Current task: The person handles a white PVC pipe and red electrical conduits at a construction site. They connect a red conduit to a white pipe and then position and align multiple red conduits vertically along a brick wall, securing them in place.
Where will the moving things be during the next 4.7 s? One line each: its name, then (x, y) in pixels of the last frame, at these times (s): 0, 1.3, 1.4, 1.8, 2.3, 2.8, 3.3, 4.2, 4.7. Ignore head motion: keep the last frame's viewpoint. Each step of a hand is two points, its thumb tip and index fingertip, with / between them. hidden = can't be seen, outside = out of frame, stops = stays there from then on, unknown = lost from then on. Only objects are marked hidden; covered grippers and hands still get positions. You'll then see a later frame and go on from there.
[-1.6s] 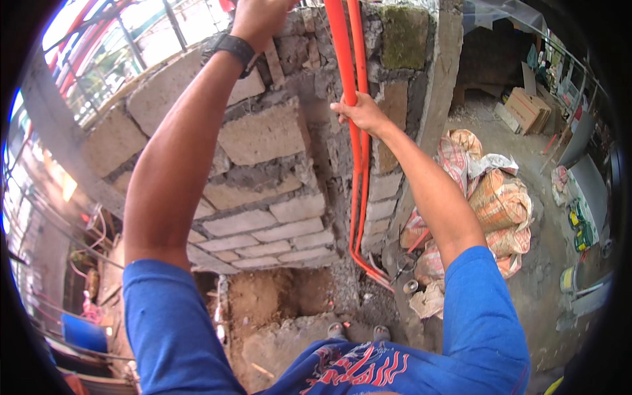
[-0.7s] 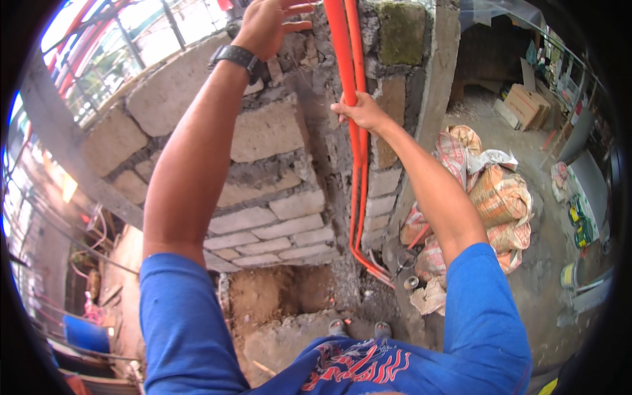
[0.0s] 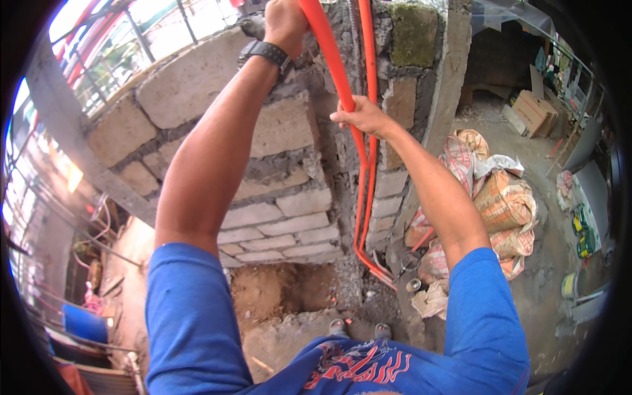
straight orange-red conduit pipe: (336, 67) (358, 76) (366, 75) (389, 80) (391, 97) (380, 91) (356, 93) (398, 108) (389, 117)
thin metal wire: hidden (287, 64) (283, 63) (287, 71) (305, 58) (314, 45) (310, 52) (302, 64) (307, 58)
left hand: outside/(308, 2) (333, 68)/(344, 87) (325, 66)/(337, 87) (326, 68)/(336, 87) (351, 81)/(355, 85) (355, 79)/(357, 83) (348, 76)/(353, 84) (356, 87)/(355, 85) (345, 83)/(353, 79)
right hand: (332, 117)/(343, 117) (344, 108)/(347, 109) (349, 105)/(350, 105) (362, 102)/(362, 106) (364, 103)/(368, 109) (363, 109)/(370, 113) (372, 119)/(372, 112) (376, 118)/(374, 123) (370, 125)/(371, 131)

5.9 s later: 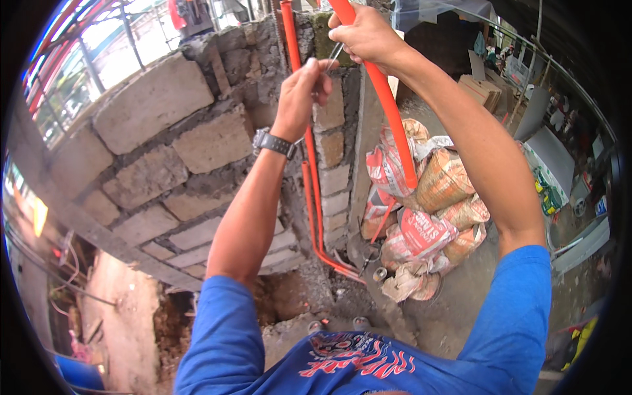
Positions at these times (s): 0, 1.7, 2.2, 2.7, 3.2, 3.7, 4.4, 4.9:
straight orange-red conduit pipe: (378, 79) (363, 13) (329, 19) (284, 35) (246, 38) (248, 45) (250, 67) (259, 73)
left hand: (320, 68)/(335, 66) (318, 67)/(326, 57) (331, 72)/(332, 48) (308, 34)/(300, 52) (268, 21)/(266, 37) (272, 43)/(270, 60) (287, 92)/(282, 101) (294, 94)/(289, 104)

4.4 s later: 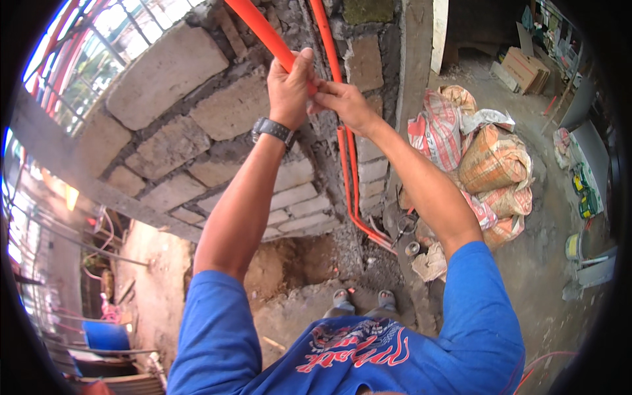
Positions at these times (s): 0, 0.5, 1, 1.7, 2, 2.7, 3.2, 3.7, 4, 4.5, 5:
straight orange-red conduit pipe: (259, 25) (270, 31) (292, 38) (301, 43) (305, 40) (355, 75) (305, 52) (283, 51) (295, 59) (298, 57) (303, 49)
left hand: (307, 50)/(303, 61) (315, 52)/(311, 64) (343, 66)/(340, 77) (359, 72)/(357, 95) (363, 72)/(360, 96) (386, 104)/(375, 124) (354, 73)/(350, 92) (337, 70)/(336, 93) (340, 72)/(340, 99) (343, 75)/(341, 99) (347, 69)/(343, 87)
right hand: (317, 95)/(313, 95) (336, 125)/(336, 128) (348, 126)/(341, 135) (359, 130)/(346, 141) (352, 132)/(344, 142) (357, 142)/(359, 155) (354, 156)/(367, 133) (349, 153)/(354, 135) (353, 148)/(357, 137) (350, 150)/(358, 140) (353, 141)/(358, 135)

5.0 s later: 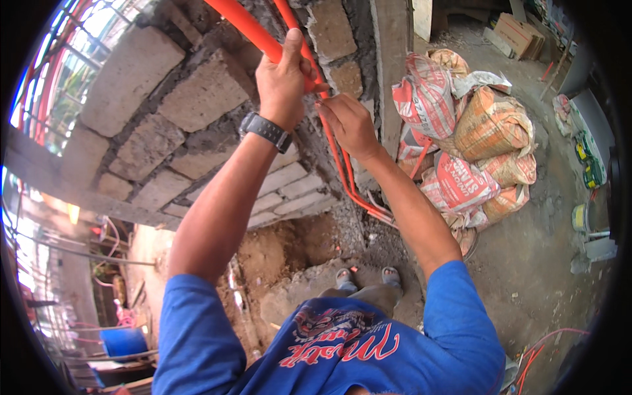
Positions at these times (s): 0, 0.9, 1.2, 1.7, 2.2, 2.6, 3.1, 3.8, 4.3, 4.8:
straight orange-red conduit pipe: (244, 22) (244, 24) (242, 25) (257, 30) (257, 36) (271, 49) (273, 59) (289, 68) (262, 20) (263, 31)
left hand: (296, 34)/(297, 54) (297, 42)/(296, 61) (290, 33)/(294, 53) (296, 38)/(302, 58) (294, 45)/(294, 62) (307, 70)/(307, 85) (300, 69)/(301, 85) (317, 89)/(316, 102) (316, 84)/(317, 94) (308, 81)/(309, 93)
right hand: (320, 112)/(326, 105) (321, 100)/(318, 94) (319, 93)/(319, 91) (314, 93)/(313, 82) (307, 98)/(306, 95) (315, 112)/(317, 102) (312, 118)/(314, 108) (315, 119)/(315, 113) (342, 205)/(342, 201) (384, 304)/(385, 304)

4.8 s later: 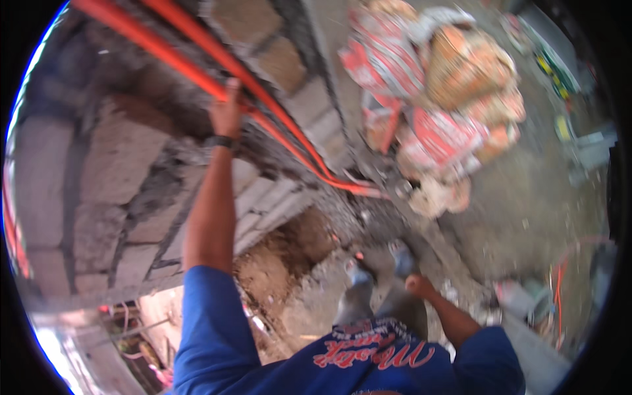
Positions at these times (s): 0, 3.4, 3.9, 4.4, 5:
straight orange-red conduit pipe: (158, 46) (184, 87) (200, 92) (161, 119) (155, 143)
wire-handled glue applicator: hidden (419, 213) (406, 199) (318, 162) (266, 121)
left hand: (234, 83)/(241, 97) (214, 99)/(210, 88) (221, 84)/(228, 89) (219, 114)/(226, 124) (225, 128)/(231, 136)
right hand: (406, 287)/(406, 286) (419, 197)/(419, 197) (411, 197)/(411, 197) (340, 157)/(338, 160) (287, 115)/(285, 118)

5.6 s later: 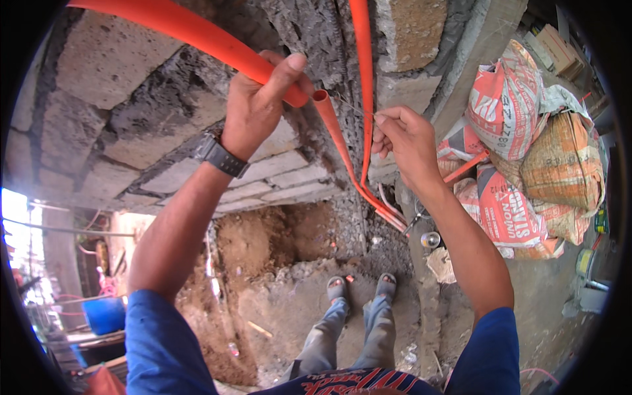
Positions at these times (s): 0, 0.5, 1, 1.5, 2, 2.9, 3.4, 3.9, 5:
straight orange-red conduit pipe: (188, 27) (206, 27) (216, 26) (229, 32) (235, 42) (257, 43) (262, 34) (265, 31) (190, 38)
wire-handled glue applicator: (352, 107) (339, 114) (341, 115) (351, 101) (346, 83) (356, 115) (329, 128) (310, 123) (326, 67)
left hand: (298, 59)/(297, 79) (304, 58)/(302, 75) (309, 58)/(306, 77) (313, 59)/(310, 79) (312, 64)/(311, 85) (314, 59)/(311, 77) (326, 55)/(320, 72) (332, 57)/(324, 73) (309, 71)/(309, 88)
right hand: (381, 120)/(375, 122) (369, 131)/(364, 135) (375, 130)/(370, 133) (387, 103)/(380, 104) (373, 74)/(368, 77) (388, 122)/(386, 125) (336, 147)/(329, 149) (316, 144)/(310, 145) (352, 36)/(341, 42)

